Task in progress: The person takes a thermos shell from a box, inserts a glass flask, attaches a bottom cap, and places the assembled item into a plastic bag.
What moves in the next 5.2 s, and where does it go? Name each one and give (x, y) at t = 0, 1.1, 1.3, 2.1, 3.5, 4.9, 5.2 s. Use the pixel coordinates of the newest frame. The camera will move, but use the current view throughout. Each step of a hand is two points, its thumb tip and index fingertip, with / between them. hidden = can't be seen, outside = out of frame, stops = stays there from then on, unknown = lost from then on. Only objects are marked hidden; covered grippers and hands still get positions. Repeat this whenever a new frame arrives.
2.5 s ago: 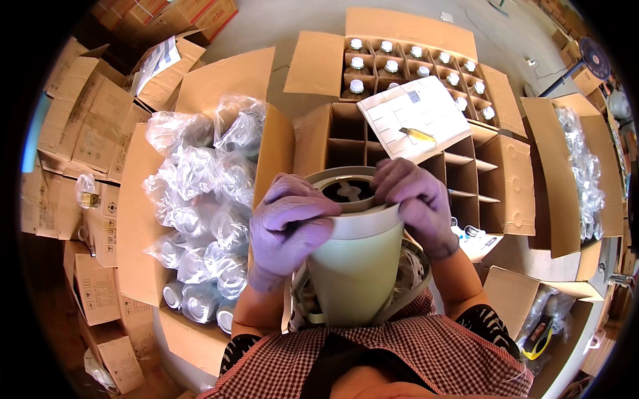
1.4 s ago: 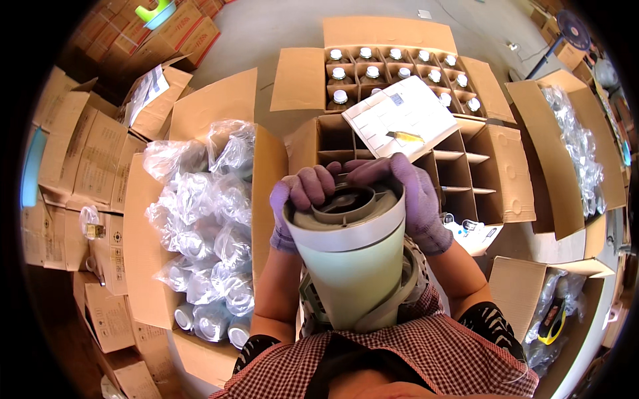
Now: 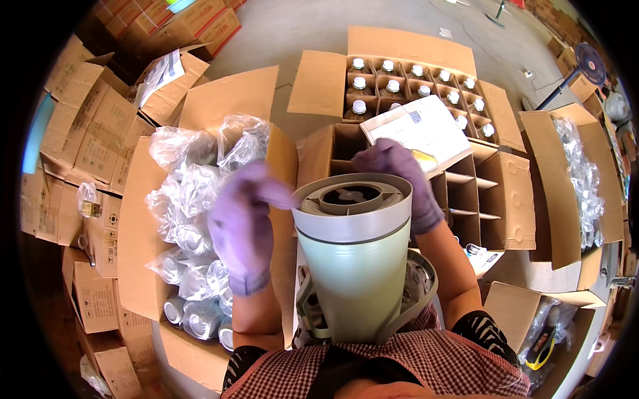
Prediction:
gray round bottom cap: (352, 204) (352, 200) (347, 198) (326, 132) (355, 162) (349, 192) (350, 194)
left hand: (257, 208)/(283, 174) (342, 234)/(331, 192) (279, 188)/(287, 141) (276, 137)/(307, 124) (367, 170)/(360, 147) (297, 217)/(307, 160) (301, 218)/(313, 173)
right hand: (394, 152)/(371, 152) (377, 170)/(352, 149) (383, 150)/(357, 134) (366, 129)/(371, 108) (359, 151)/(345, 150) (409, 169)/(376, 174) (409, 167)/(375, 171)

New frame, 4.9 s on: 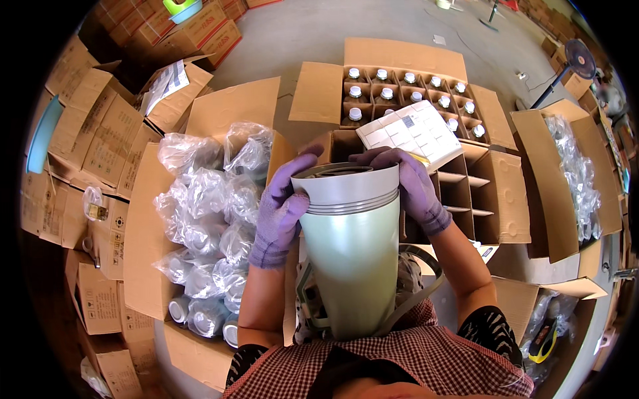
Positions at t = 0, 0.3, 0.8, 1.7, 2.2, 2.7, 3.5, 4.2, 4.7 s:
mint green thermos body: (352, 264) (352, 264) (352, 264) (352, 264) (352, 264) (352, 264) (346, 264) (344, 263) (347, 279)
gray round bottom cap: (346, 183) (347, 184) (348, 185) (354, 181) (351, 183) (365, 183) (338, 191) (351, 200) (339, 203)
left hand: (301, 200)/(310, 156) (305, 201)/(315, 167) (306, 208)/(317, 178) (287, 170)/(296, 150) (280, 176)/(294, 151) (314, 197)/(327, 165) (276, 185)/(299, 186) (322, 210)/(331, 191) (318, 214)/(323, 199)
right hand: (398, 163)/(371, 169) (398, 161)/(370, 167) (400, 163)/(368, 165) (414, 130)/(374, 128) (414, 133)/(369, 135) (399, 136)/(356, 147) (379, 161)/(350, 159) (359, 167)/(333, 183) (347, 251)/(338, 188)

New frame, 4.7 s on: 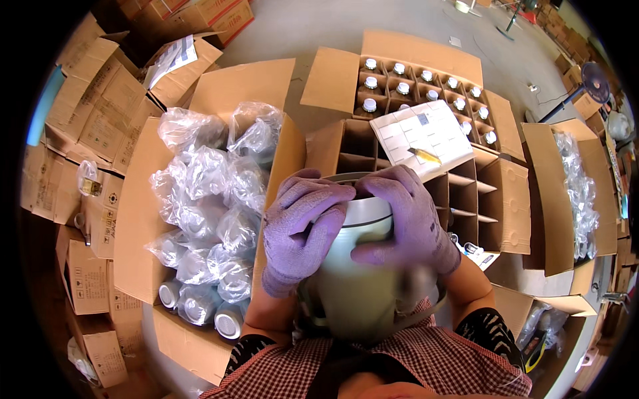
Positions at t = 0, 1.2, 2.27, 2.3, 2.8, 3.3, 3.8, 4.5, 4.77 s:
mint green thermos body: (357, 279) (353, 277) (359, 274) (358, 274) (358, 283) (360, 267) (360, 274) (377, 256) (357, 256)
gray round bottom cap: (357, 198) (349, 204) (370, 202) (365, 200) (331, 195) (359, 194) (353, 202) (382, 173) (354, 189)
left hand: (336, 209)/(344, 193) (314, 204)/(322, 201) (360, 196)/(342, 202) (349, 194)/(335, 203) (331, 147)/(334, 176) (360, 199)/(361, 182) (321, 192)/(333, 201) (366, 303)/(361, 270) (325, 287)/(321, 261)
right hand: (360, 249)/(362, 182) (390, 198)/(379, 196) (388, 174)/(390, 187) (387, 180)/(391, 191) (323, 209)/(347, 208) (404, 140)/(402, 175) (417, 162)/(411, 192) (432, 146)/(398, 161) (406, 168)/(387, 188)

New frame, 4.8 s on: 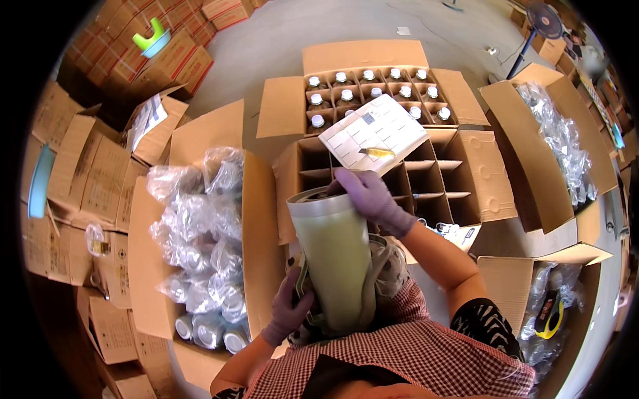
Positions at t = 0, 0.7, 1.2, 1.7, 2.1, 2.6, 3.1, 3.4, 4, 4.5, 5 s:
gray round bottom cap: (321, 199) (318, 219) (318, 219) (331, 193) (339, 180) (328, 182) (340, 183) (346, 177) (347, 175) (313, 181) (317, 186)
small barcode sticker: hidden (371, 124) (386, 144) (408, 175) (357, 223) (328, 237) (340, 230) (344, 227) (341, 228) (314, 225) (316, 231)
white label sheet: (373, 135) (375, 151) (376, 150) (375, 138) stops
left hand: (304, 292)/(296, 270) (354, 147)/(346, 127) (354, 147)/(346, 129) (270, 178)/(299, 179) (298, 188)/(303, 181) (308, 228)/(295, 188) (321, 237)/(303, 192) (324, 238)/(307, 192) (324, 237)/(296, 192) (301, 236)/(279, 194) (292, 237)/(284, 199)
right hand: (340, 171)/(332, 192) (380, 119)/(377, 113) (382, 125)/(382, 122) (422, 172)/(421, 171) (380, 217)/(379, 210) (339, 234)/(342, 228) (352, 226)/(354, 220) (355, 224)/(360, 207) (349, 225)/(356, 213) (349, 217)/(362, 196) (316, 229)/(342, 179)

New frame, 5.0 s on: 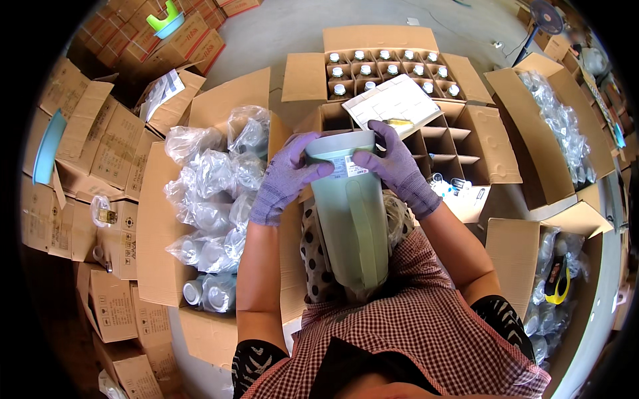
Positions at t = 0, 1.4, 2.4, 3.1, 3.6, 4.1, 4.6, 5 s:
mint green thermos body: (351, 217) (357, 218) (313, 224) (303, 208) (243, 180) (273, 179) (266, 181) (224, 175)
gray round bottom cap: (340, 144) (337, 135) (250, 185) (249, 171) (176, 172) (197, 169) (220, 166) (132, 165)
gray cup lid: hidden hidden (390, 268) (397, 266) (390, 287) (381, 234) (324, 224) (350, 188)
left hand: (327, 169)/(321, 135) (319, 124)/(319, 131) (288, 236)/(278, 222) (268, 219)/(270, 217) (208, 197)/(212, 204) (240, 199)/(238, 199) (245, 204)/(247, 207) (234, 210)/(202, 192)
right hand: (352, 158)/(371, 125) (345, 128)/(351, 128) (392, 294)/(405, 247) (429, 268)/(383, 234) (404, 304)/(393, 240) (386, 264)/(401, 212) (332, 246)/(331, 188) (363, 156)/(336, 170)

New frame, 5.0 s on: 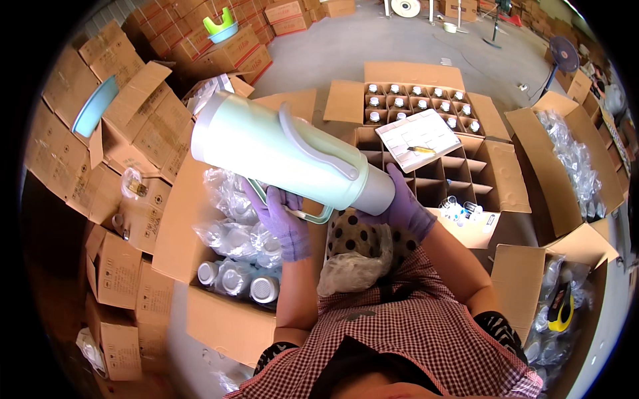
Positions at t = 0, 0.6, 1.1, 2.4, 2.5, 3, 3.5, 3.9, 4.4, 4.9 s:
mint green thermos body: (280, 152) (283, 155) (263, 168) (252, 213) (294, 200) (389, 229) stops
gray round bottom cap: (205, 126) (212, 117) (203, 149) (187, 156) (254, 140) (399, 177) stops
gray cup lid: (374, 191) (371, 202) (358, 190) (343, 282) (365, 280) hidden hidden hidden hidden hidden
clear plastic bag: (354, 267) (354, 267) (354, 267) (403, 142) (414, 128) (369, 96) (369, 113) (380, 130) (361, 128) (356, 160)
left hand: (276, 189)/(249, 172) (263, 182)/(267, 192) (264, 195)/(264, 210) (258, 208)/(263, 190) (294, 206)/(298, 186) (338, 165)/(314, 143) (352, 135)/(351, 133) (383, 146)/(388, 145) (353, 151)/(359, 141) (301, 194)/(288, 173)
right hand: (388, 164)/(364, 175) (392, 176)/(356, 197) (360, 211)/(377, 163) (414, 143)/(411, 155) (435, 99)/(428, 110) (408, 56)/(396, 62) (414, 111)/(424, 107) (388, 155)/(385, 148) (400, 133)/(394, 141) (405, 227)/(401, 216)

